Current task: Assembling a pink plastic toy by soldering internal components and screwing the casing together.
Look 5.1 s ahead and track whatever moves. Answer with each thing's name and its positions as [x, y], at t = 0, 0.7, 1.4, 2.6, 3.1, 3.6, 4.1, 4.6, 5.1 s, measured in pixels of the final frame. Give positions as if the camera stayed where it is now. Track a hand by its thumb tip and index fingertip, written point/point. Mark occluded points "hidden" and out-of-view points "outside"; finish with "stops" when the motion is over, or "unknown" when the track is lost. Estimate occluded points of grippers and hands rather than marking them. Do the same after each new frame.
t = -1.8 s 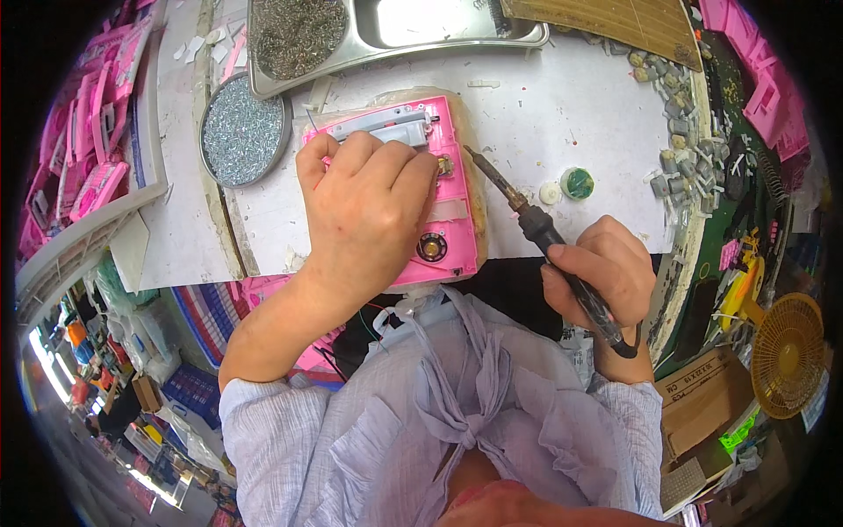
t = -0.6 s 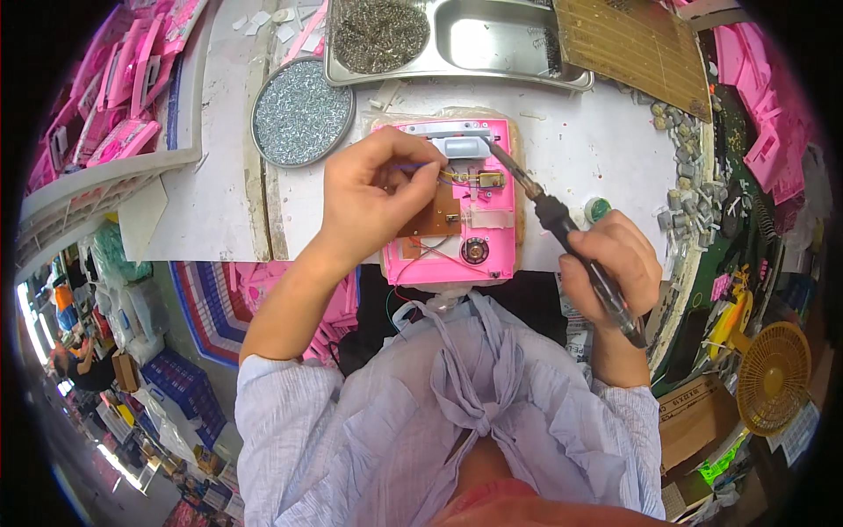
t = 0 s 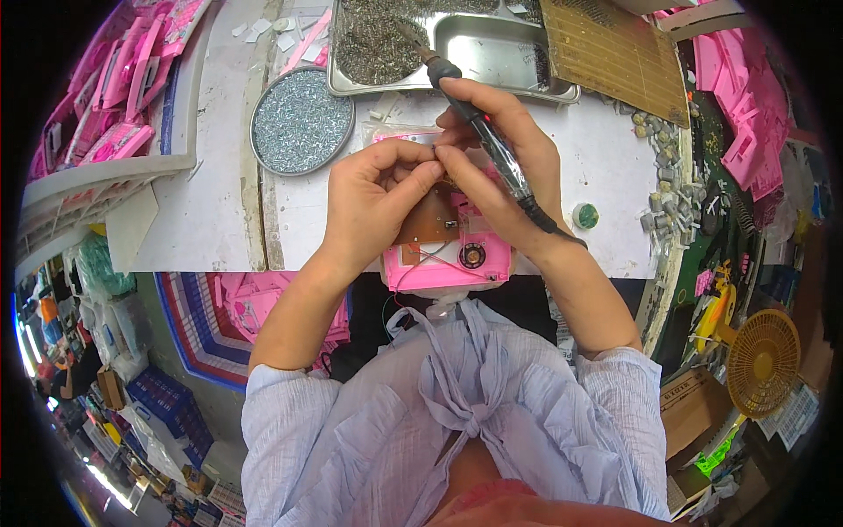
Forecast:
black soldering iron: [477, 125] [480, 133] [587, 174] [525, 244] [536, 241] [527, 233] [530, 230] [544, 238] [553, 237]
left hand: [435, 165]/[438, 158] [436, 172]/[434, 165] [442, 186]/[437, 182] [435, 178]/[427, 182] stops
right hand: [449, 147]/[446, 88] [451, 157]/[451, 101] [556, 194]/[585, 165] [516, 248]/[516, 238] [527, 248]/[531, 235] [516, 235]/[521, 221] [518, 238]/[524, 216] [532, 245]/[540, 227] [540, 245]/[553, 226]

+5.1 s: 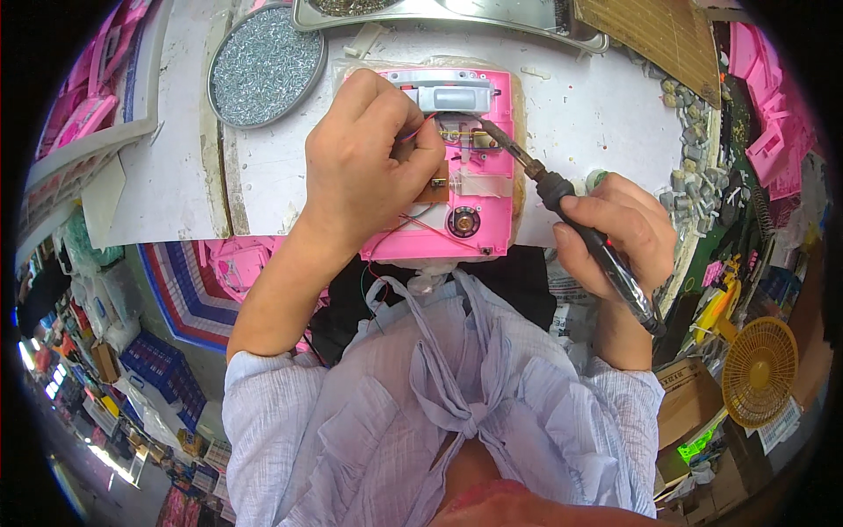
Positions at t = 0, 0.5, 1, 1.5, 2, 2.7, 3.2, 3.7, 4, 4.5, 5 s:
black soldering iron: [568, 211] [629, 188] [575, 170] [622, 184] [622, 193] [627, 204] [625, 197] [654, 211] [600, 216] [570, 215] [570, 215]
left hand: [427, 130]/[414, 125] [469, 190]/[477, 176] [434, 213]/[450, 203] [449, 191]/[460, 182] [449, 228]/[460, 218] [427, 247]/[445, 230] [455, 200]/[477, 180] [450, 193]/[462, 183] [437, 207]/[451, 192] stops
right hand: [550, 217]/[572, 198] [594, 223]/[631, 182] [544, 191]/[567, 147] [591, 209]/[627, 171] [576, 228]/[623, 177] [590, 231]/[632, 189] [590, 227]/[630, 185] [649, 226]/[665, 193] [598, 228]/[606, 213] [549, 228]/[560, 214] [545, 227]/[554, 212]

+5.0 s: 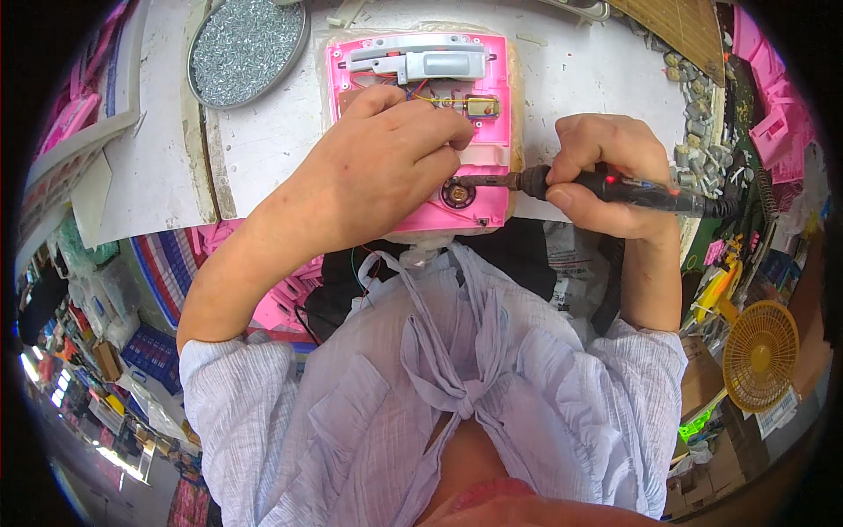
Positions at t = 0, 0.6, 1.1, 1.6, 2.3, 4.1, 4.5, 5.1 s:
black soldering iron: [573, 186] [570, 189] [572, 189] [647, 204] [653, 195] [579, 191] [578, 189] [651, 220]
right hand: [546, 198]/[555, 182] [540, 204]/[558, 189] [541, 200]/[560, 183] [654, 224]/[662, 199] [662, 214]/[668, 185] [549, 200]/[563, 183] [547, 181]/[568, 179] [652, 222]/[661, 212]

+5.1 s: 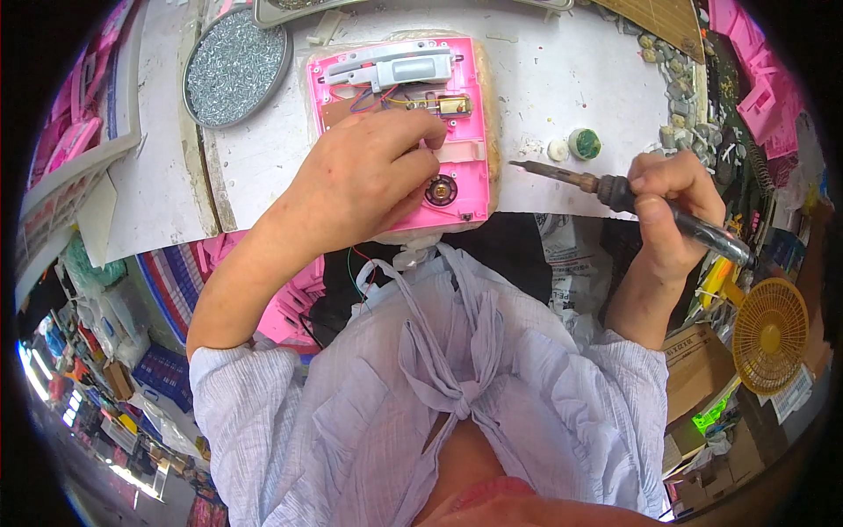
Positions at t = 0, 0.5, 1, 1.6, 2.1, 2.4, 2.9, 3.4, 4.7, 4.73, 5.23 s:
black soldering iron: [630, 198] [707, 239] [771, 257] hidden hidden hidden hidden hidden hidden hidden hidden
pink plastic back cover: hidden hidden hidden hidden hidden hidden hidden hidden [777, 95] [778, 93] [769, 143]
left hand: [414, 180]/[430, 165] [420, 203]/[431, 186] [413, 197]/[423, 184] [393, 190]/[416, 162] [411, 145]/[431, 112] [421, 141]/[435, 108] [420, 140]/[440, 108] [422, 140]/[441, 108] [439, 112]/[451, 89] [442, 106]/[454, 84] [448, 72]/[475, 48]
right hand: [630, 199]/[641, 188] [730, 243]/[722, 240] [780, 245]/[772, 247] [571, 161]/[572, 142] [463, 112]/[486, 109] [465, 120]/[476, 119] [463, 98]/[489, 92] [472, 97]/[488, 108] [752, 80]/[766, 99] [754, 77]/[767, 98] unknown

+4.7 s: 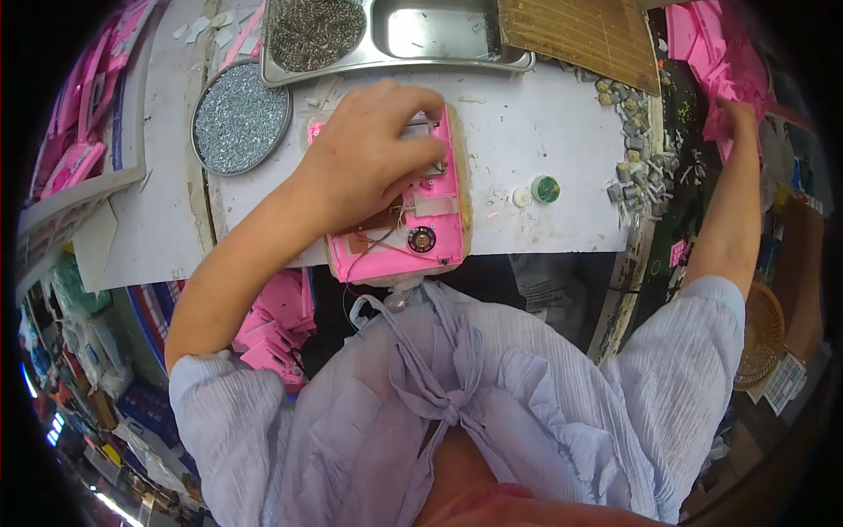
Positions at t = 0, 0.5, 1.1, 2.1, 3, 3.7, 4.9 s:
pink plastic back cover: [738, 103] [717, 162] [371, 149] [411, 192] [389, 196] stops
left hand: [423, 165]/[433, 147] [428, 135]/[451, 112] [337, 161]/[342, 121] [378, 221]/[339, 146] [367, 216]/[318, 149] [357, 237]/[328, 184] [233, 113]/[223, 122]
right hand: [714, 92]/[727, 110] [751, 199]/[762, 155] [467, 183]/[488, 88] [469, 225]/[502, 156] [458, 209]/[459, 154] [452, 235]/[434, 173] [244, 80]/[242, 65]

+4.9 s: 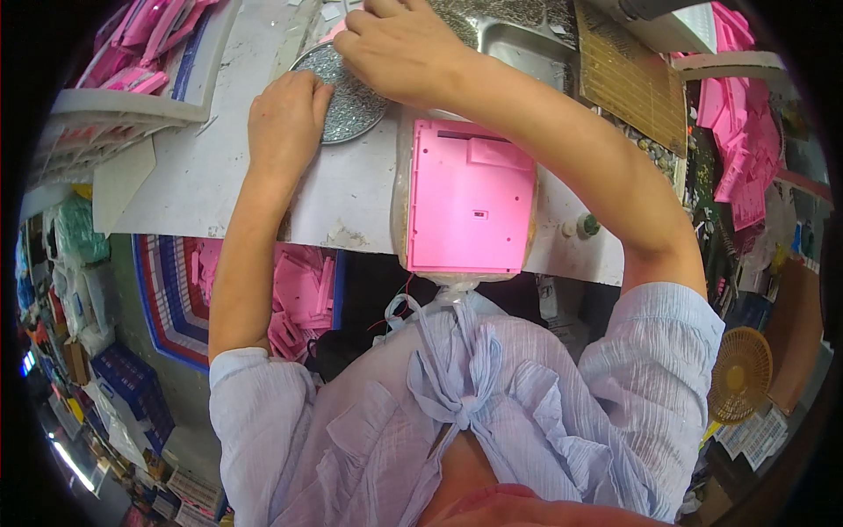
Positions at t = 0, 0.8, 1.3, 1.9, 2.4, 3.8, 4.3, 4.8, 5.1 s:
dark electric screwdriver: [648, 8] hidden hidden hidden hidden hidden hidden [252, 44] [596, 62]
left hand: [325, 88]/[310, 94] [334, 147]/[325, 156] [362, 169]/[341, 183] [430, 152]/[407, 152] [437, 203]/[428, 195] [477, 325]/[478, 323] [468, 242]/[474, 229] [440, 224]/[454, 206] [440, 220]/[450, 202]
right hand: [355, 58]/[351, 44] [534, 141]/[539, 136] [522, 135]/[531, 127] [533, 157]/[534, 144] [531, 207]/[528, 199] [488, 329]/[485, 302] unknown

